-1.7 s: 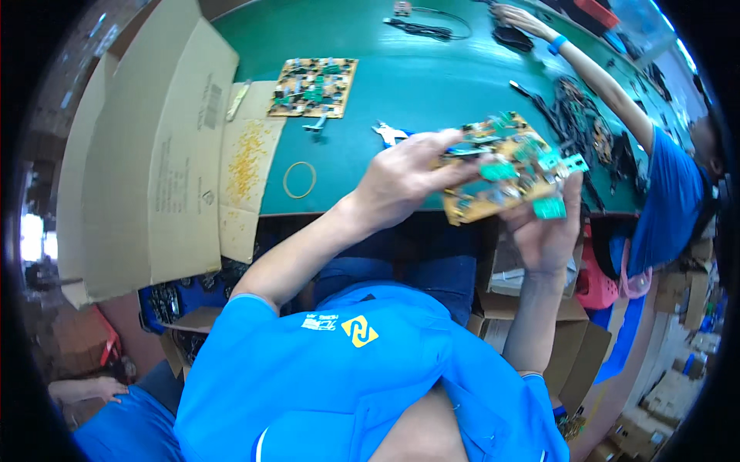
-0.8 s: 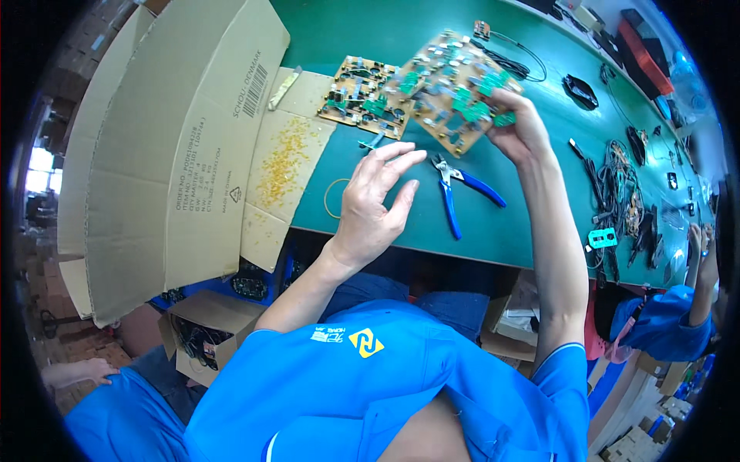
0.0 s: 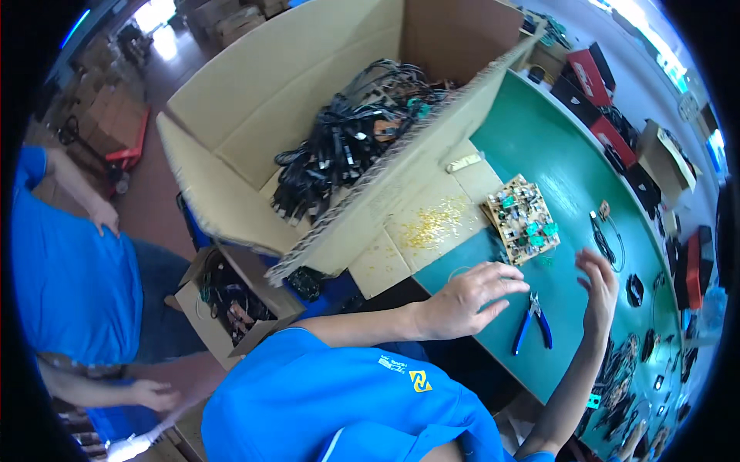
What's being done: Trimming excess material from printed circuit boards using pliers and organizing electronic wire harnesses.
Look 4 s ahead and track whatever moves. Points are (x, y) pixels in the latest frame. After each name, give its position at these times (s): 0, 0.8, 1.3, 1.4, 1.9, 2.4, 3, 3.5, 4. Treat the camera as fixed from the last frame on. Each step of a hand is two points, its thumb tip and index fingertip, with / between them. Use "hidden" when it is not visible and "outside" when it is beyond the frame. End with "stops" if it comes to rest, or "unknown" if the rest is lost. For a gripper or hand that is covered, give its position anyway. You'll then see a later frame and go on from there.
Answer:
bunch of black USB wire harnesses: (353, 121) (353, 121) (353, 133) (354, 139) (350, 70) outside outside outside outside
left hand: (501, 304)/(524, 288) (363, 74)/(413, 17) (341, 128)/(328, 117) (350, 142)/(336, 134) (342, 72)/(351, 67) (338, 7)/outside unknown
right hand: (589, 262)/(587, 251) (600, 339)/(602, 332) (593, 342)/(595, 335) (588, 341)/(590, 335) (576, 317)/(578, 310) (592, 292)/(594, 283) (621, 74)/(606, 47) (603, 125)/(594, 109) (614, 187)/(610, 173)

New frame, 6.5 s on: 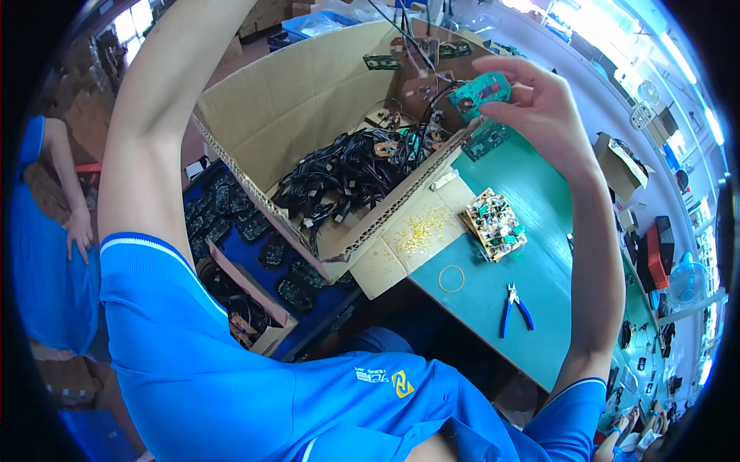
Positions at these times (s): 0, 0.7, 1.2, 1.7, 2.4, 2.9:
bunch of black USB wire harnesses: (425, 40) (419, 35) (415, 32) (397, 34) (432, 27) (417, 26)
right hand: (491, 112)/(477, 73) (433, 98)/(436, 82) (398, 112)/(416, 111) (394, 84)/(396, 88) (393, 110)/(395, 103) (356, 107)/(349, 111)

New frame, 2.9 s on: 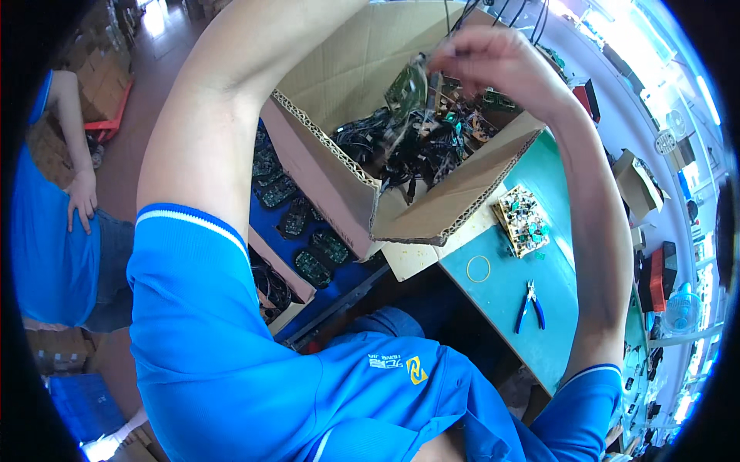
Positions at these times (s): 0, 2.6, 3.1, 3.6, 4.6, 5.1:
bunch of black USB wire harnesses: (497, 16) (519, 19) (491, 14) (484, 18) hidden hidden
right hand: (435, 85)/(423, 87) (484, 89)/(478, 84) (460, 75)/(458, 80) (469, 87)/(463, 88) (591, 198)/(574, 178) (687, 204)/(661, 175)

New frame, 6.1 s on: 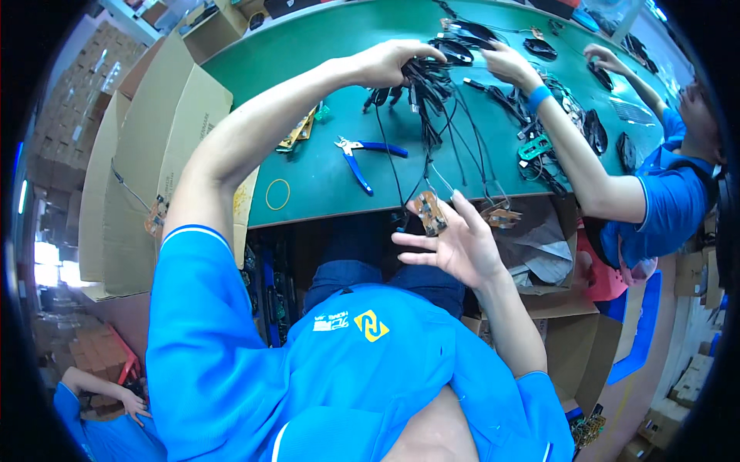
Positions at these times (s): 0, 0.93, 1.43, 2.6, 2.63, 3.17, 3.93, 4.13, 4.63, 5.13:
bunch of black USB wire harnesses: (428, 87) (423, 113) (417, 105) stops
black cable with green circuit board: hidden hidden hidden outside outside outside (322, 4) (336, 15) (331, 22) (304, 15)
black cable with brown circuit board: hidden hidden hidden hidden hidden (320, 17) (335, 37) (348, 35) (337, 43) (325, 42)
left hand: (398, 81)/(445, 59) (350, 34)/(355, 9) unknown
right hand: (459, 196)/(419, 190) (431, 101)/(440, 99) (420, 49)/(422, 43) outside outside outside (358, 19)/(364, 22) (369, 29)/(373, 29) (352, 55)/(356, 47) (348, 50)/(357, 42)

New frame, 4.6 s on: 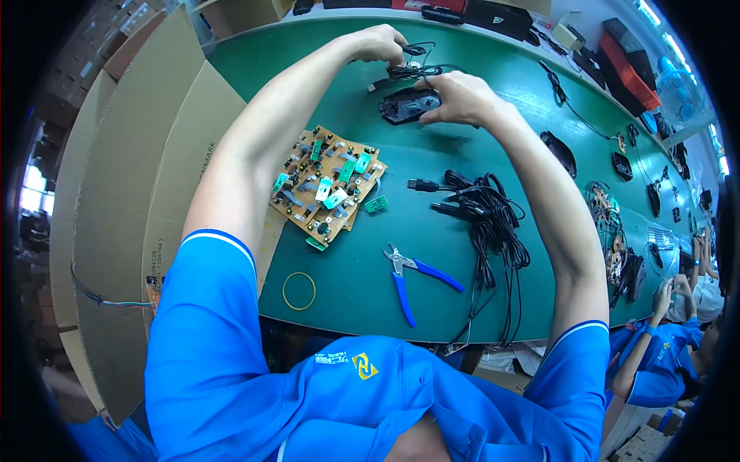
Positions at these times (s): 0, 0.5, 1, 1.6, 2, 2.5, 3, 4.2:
black cable with green circuit board: (416, 50) (389, 31) outside (288, 60) (277, 52) (284, 53) (292, 54) (292, 54)
black mouse shell: (410, 106) (407, 92) (413, 94) stops
coiled black cable with dark green circuit board: hidden hidden hidden hidden hidden (515, 242) (646, 342) (662, 235)
left hand: (394, 66)/(400, 50) (374, 49)/(377, 45) (291, 14)/(298, 6) (278, 49)/(279, 40) (269, 49)/(287, 37) (355, 37)/(375, 23) (455, 255)/(492, 235) (476, 371)/(498, 340)
right hand: (427, 105)/(433, 93) (427, 99)/(439, 89) (317, 14)/(316, 22) (354, 93)/(353, 89) (423, 106)/(423, 106) (514, 244)/(523, 243) (646, 344)/(636, 316) (694, 289)/(695, 221)

